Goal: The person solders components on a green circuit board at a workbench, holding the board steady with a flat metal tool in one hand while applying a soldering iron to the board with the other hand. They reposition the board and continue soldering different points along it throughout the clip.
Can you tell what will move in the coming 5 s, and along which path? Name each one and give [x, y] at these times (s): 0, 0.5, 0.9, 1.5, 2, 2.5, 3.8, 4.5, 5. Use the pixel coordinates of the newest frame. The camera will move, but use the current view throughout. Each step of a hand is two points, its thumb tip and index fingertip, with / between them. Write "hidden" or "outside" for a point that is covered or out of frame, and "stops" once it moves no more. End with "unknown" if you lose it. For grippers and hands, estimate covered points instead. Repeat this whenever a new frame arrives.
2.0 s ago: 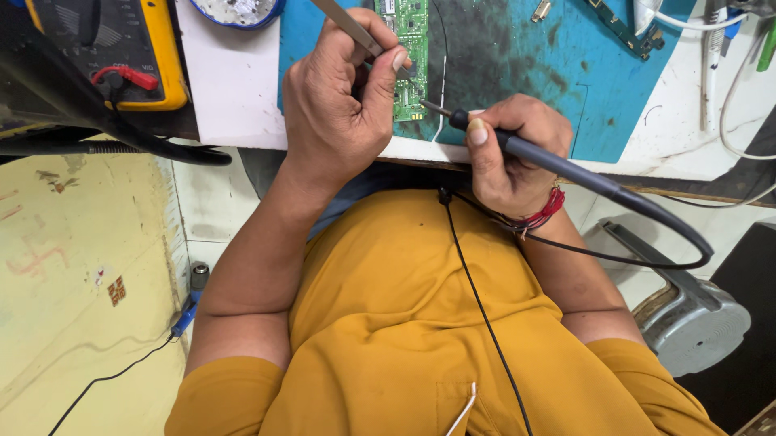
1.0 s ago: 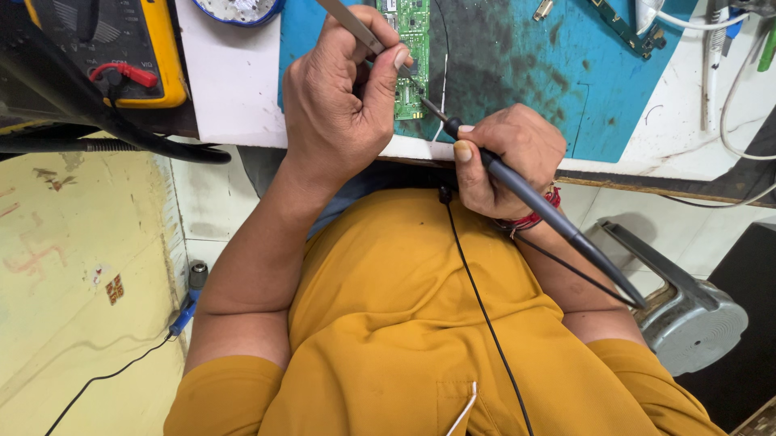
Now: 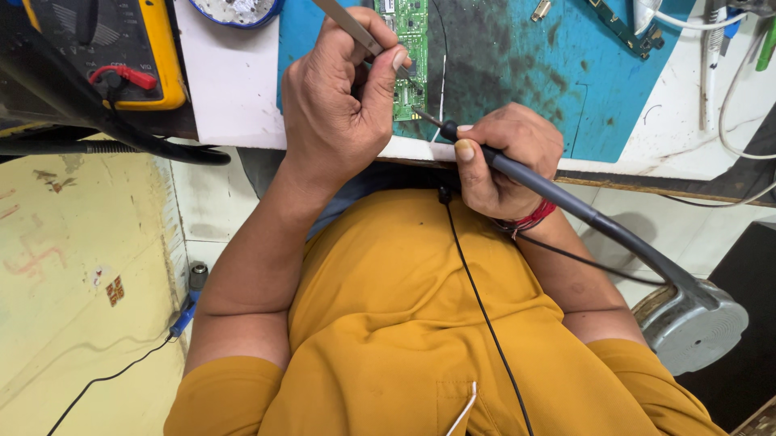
grey soldering iron: [509, 168] [578, 135] [575, 135] [494, 132] [449, 85] [536, 144] [549, 106] [547, 95] [549, 90]
flat metal tweezers: [358, 31] [357, 30] [357, 30] [350, 25] [281, 32] [353, 36] [358, 35] stops
green circuit board: [407, 48] [407, 48] [407, 48] [407, 48] [385, 38] [393, 40] stops
left hand: [401, 45]/[389, 42] [399, 47]/[387, 42] [397, 44]/[386, 39] [390, 42]/[378, 31] [338, 39]/[322, 29] [403, 51]/[387, 45] [405, 49]/[392, 46] stops
right hand: [461, 135]/[475, 135] [550, 105]/[561, 94] [554, 92]/[562, 91] [456, 114]/[474, 86] [416, 99]/[439, 32] [497, 111]/[502, 97] [502, 79]/[505, 98] [502, 71]/[505, 89] [506, 66]/[503, 87]

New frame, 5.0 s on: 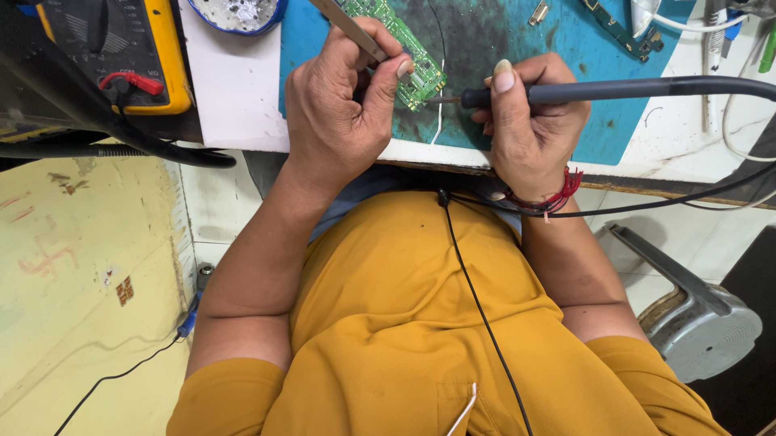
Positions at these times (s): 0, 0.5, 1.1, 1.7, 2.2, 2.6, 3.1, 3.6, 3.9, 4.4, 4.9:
grey soldering iron: [549, 93] [557, 114] [521, 156] [491, 187] [487, 188] [481, 196] [481, 195] [479, 192] [484, 192] [509, 177] [505, 177]
right hand: [505, 70]/[503, 90] [519, 87]/[513, 102] [481, 116]/[493, 125] [460, 147]/[468, 143] [457, 147]/[464, 146] [448, 150]/[457, 147] [450, 158]/[459, 155] [450, 153]/[461, 151] [457, 153]/[467, 150] [475, 144]/[483, 136] [468, 143]/[480, 140]

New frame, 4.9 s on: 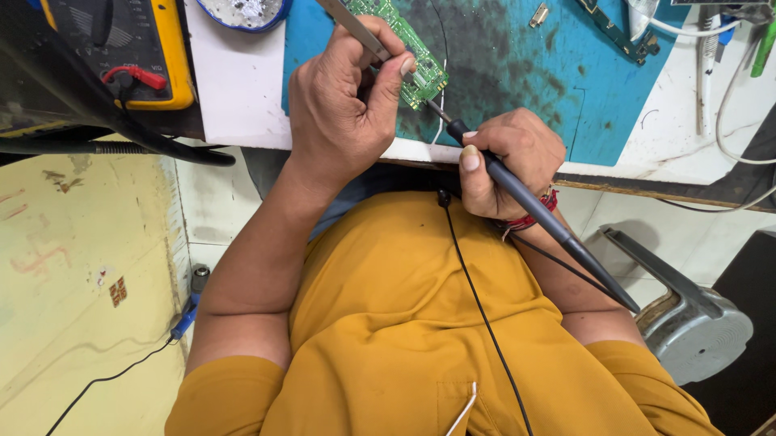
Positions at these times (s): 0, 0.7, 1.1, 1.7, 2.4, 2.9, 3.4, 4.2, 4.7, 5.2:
grey soldering iron: [504, 177] [502, 174] [502, 173] [501, 175] [510, 177] [504, 173] [502, 175] [551, 154] [577, 122] [580, 121]
right hand: [468, 143]/[480, 140] [470, 141]/[481, 140] [470, 141]/[481, 141] [469, 140]/[481, 139] [475, 142]/[485, 140] [472, 139]/[483, 141] [471, 140]/[481, 140] [521, 122]/[528, 115] [557, 83]/[565, 80] [561, 80]/[566, 78]

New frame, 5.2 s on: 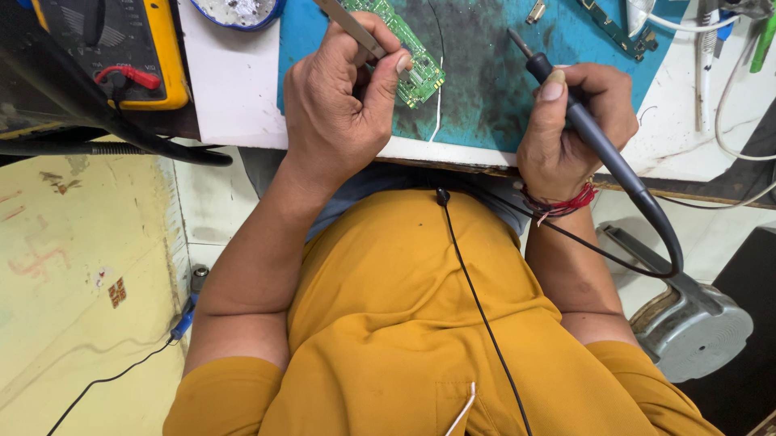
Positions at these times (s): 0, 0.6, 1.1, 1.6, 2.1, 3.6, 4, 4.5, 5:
grey soldering iron: [578, 119] [587, 117] [518, 166] [514, 166] [514, 166] [511, 169] [515, 168] [512, 166] [573, 139]
right hand: [559, 77]/[563, 75] [568, 79]/[574, 75] [483, 132]/[493, 132] [478, 133]/[489, 133] [477, 134]/[489, 134] [476, 136]/[488, 136] [482, 136]/[492, 135] [476, 130]/[490, 135] [554, 106]/[556, 107]

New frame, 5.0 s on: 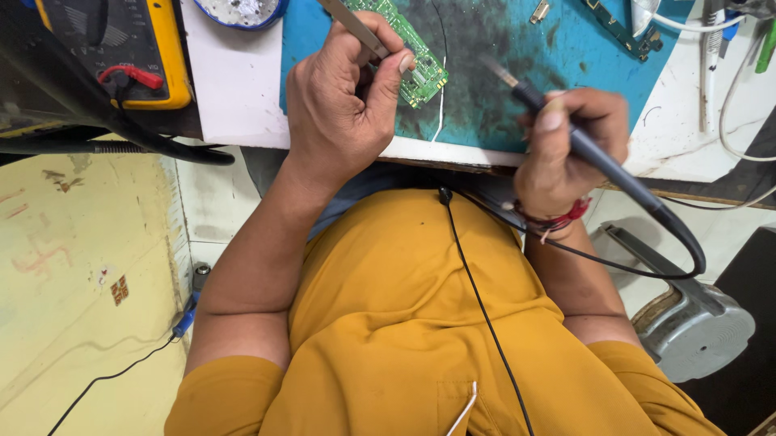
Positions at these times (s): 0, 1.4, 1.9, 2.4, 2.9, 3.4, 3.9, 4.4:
grey soldering iron: [576, 139] [531, 142] [510, 175] [505, 172] stops
right hand: [557, 107]/[559, 107] [494, 122]/[518, 109] [475, 145]/[487, 138] [468, 143]/[480, 138] stops

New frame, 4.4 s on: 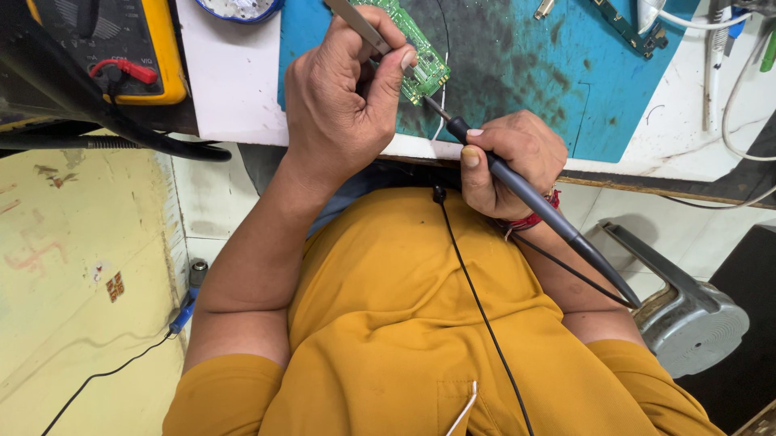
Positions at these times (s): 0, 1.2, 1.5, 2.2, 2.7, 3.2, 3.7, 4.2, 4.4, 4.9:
grey soldering iron: [503, 172] [584, 109] [565, 122] [505, 176] [495, 180] [488, 183] [482, 184] stops
right hand: [469, 139]/[482, 136] [560, 67]/[574, 62] [546, 71]/[559, 80] [469, 142]/[478, 137] [455, 143]/[468, 138] [456, 146]/[465, 142] stops

